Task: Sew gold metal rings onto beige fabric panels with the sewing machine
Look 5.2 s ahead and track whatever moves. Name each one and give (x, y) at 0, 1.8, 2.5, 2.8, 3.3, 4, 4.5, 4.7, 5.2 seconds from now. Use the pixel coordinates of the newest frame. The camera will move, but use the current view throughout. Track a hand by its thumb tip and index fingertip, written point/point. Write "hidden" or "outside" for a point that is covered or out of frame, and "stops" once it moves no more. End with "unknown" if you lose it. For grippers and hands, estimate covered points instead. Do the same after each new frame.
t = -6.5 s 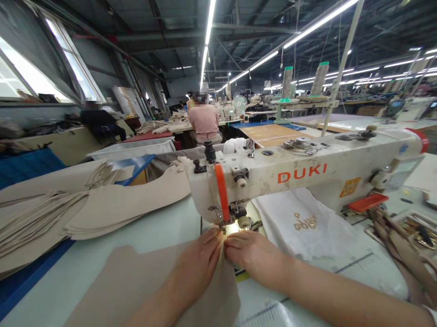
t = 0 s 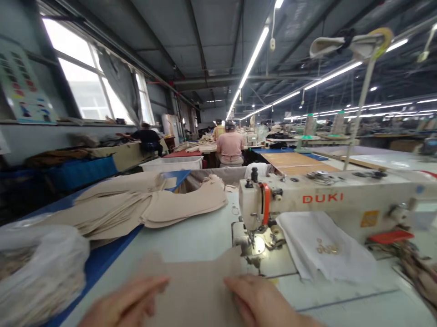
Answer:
beige fabric panel: (191, 292) (189, 267) (179, 280) stops
gold metal ring: hidden (303, 244) (249, 265) (247, 263) (246, 263) (243, 263) (239, 256) (240, 262) (236, 266)
small beige fabric tab: hidden hidden (243, 265) (242, 262) (241, 262) (240, 264) (234, 257) (234, 265) (235, 269)
left hand: (123, 281)/(140, 276) (238, 253)/(238, 257) (236, 268)/(241, 276) (234, 264)/(239, 270) (236, 264)/(240, 271) (240, 262)/(236, 269) (241, 253)/(238, 257) (241, 262)/(236, 264) (233, 271)/(231, 269)
right hand: (240, 309)/(222, 289) (299, 244)/(297, 246) (257, 272)/(248, 267) (254, 269)/(244, 259) (254, 268)/(246, 258) (243, 263)/(243, 263) (239, 255)/(241, 258) (238, 259)/(241, 263) (237, 276)/(240, 270)

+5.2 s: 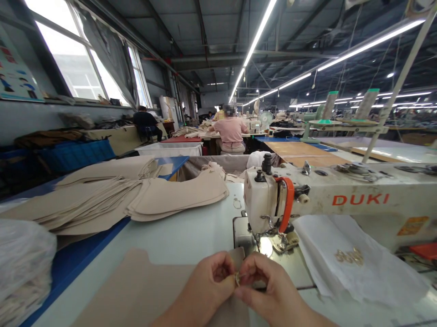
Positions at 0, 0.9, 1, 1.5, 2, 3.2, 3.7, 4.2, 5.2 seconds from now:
gold metal ring: (238, 278) (242, 267) (240, 268) (239, 269) (237, 267) (235, 271) (232, 264) hidden hidden
small beige fabric tab: (237, 282) (240, 274) (241, 273) (243, 269) (243, 268) (243, 274) (237, 264) hidden hidden
left hand: (233, 283)/(231, 280) (244, 275)/(237, 271) (243, 275)/(235, 272) (238, 275)/(237, 274) (238, 273)/(244, 279) (233, 271)/(233, 272) (225, 273)/(235, 263) (235, 265)/(241, 277) (236, 265)/(242, 274)
right hand: (239, 293)/(243, 285) (246, 276)/(248, 281) (244, 275)/(247, 279) (243, 275)/(245, 281) (247, 274)/(243, 280) (247, 278)/(253, 283) unknown

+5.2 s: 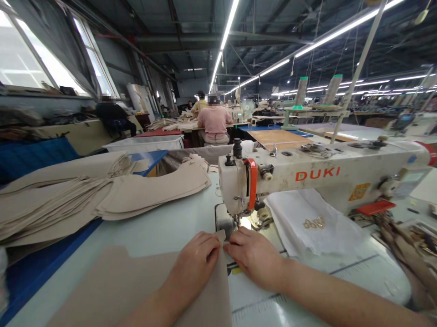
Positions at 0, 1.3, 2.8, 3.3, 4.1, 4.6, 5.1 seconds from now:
beige fabric panel: (147, 286) (147, 286) (150, 283) (148, 283) (144, 285) (152, 283) (174, 266)
left hand: (215, 247)/(221, 254) (217, 248)/(221, 255) (221, 248)/(225, 253) (221, 248)/(225, 253) (219, 248)/(225, 254) (225, 247)/(232, 254) (233, 233)/(240, 234)
right hand: (230, 254)/(228, 254) (223, 281)/(226, 282) (225, 272)/(223, 267) (225, 269)/(222, 262) (225, 270)/(226, 265) (230, 269)/(233, 265) (241, 251)/(240, 246)

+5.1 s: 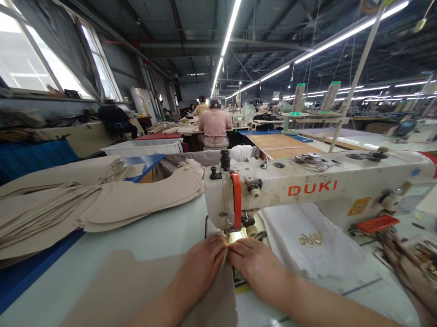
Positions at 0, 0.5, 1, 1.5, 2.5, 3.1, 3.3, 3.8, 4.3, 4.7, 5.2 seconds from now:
beige fabric panel: (154, 289) (161, 278) (162, 270) (168, 262) (161, 276) (159, 275) (162, 270) (162, 268) (155, 282) (162, 271) (166, 263)
left hand: (223, 250)/(231, 251) (224, 249)/(231, 251) (226, 246)/(230, 254) (231, 244)/(232, 250) (227, 243)/(232, 254) (227, 241)/(233, 250) (227, 238)/(232, 248) (226, 241)/(232, 248) (220, 259)/(232, 249) (218, 258)/(231, 249) (217, 254)/(229, 246)
right hand: (231, 270)/(230, 264) (230, 273)/(228, 265) (230, 277)/(232, 272) (230, 279)/(235, 274) (229, 274)/(229, 265) (229, 267)/(228, 261) (231, 262)/(227, 258) (230, 265)/(228, 259) (229, 277)/(229, 271) (228, 276)/(231, 273) (228, 271)/(230, 267)

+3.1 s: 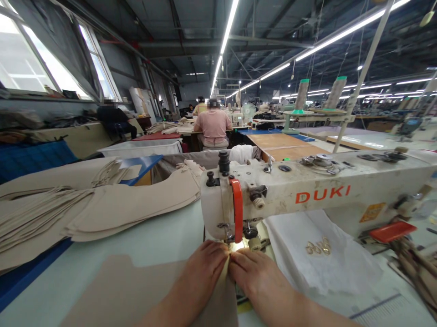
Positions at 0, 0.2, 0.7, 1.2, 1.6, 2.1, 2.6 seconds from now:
beige fabric panel: (152, 292) (155, 287) (156, 285) (147, 301) (156, 288) (160, 278) (154, 290)
left hand: (227, 252)/(234, 261) (227, 249)/(233, 259) (226, 252)/(233, 259) (220, 272)/(233, 260) (218, 271)/(232, 260) (217, 266)/(230, 255) (222, 264)/(232, 254)
right hand: (230, 280)/(229, 273) (232, 274)/(228, 270) (231, 277)/(229, 271) (230, 293)/(230, 286) (229, 291)/(232, 287) (229, 285)/(231, 280) (231, 284)/(231, 279)

